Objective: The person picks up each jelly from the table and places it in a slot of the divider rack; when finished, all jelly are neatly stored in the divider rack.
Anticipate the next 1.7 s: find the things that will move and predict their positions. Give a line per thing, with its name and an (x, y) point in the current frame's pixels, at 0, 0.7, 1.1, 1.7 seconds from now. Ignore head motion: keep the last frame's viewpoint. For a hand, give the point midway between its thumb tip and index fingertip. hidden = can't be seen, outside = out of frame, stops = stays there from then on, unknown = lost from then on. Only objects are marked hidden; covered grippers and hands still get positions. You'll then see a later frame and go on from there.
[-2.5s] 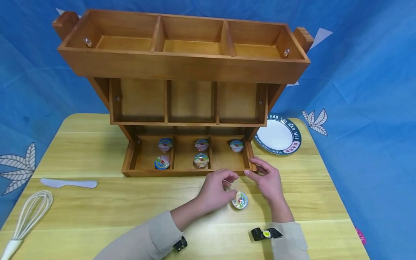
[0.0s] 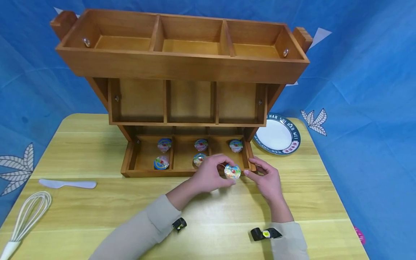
jelly cup with colorful lid: (232, 171) (236, 154) (239, 157) (239, 161)
left hand: (236, 174) (240, 156) (243, 159) (243, 160)

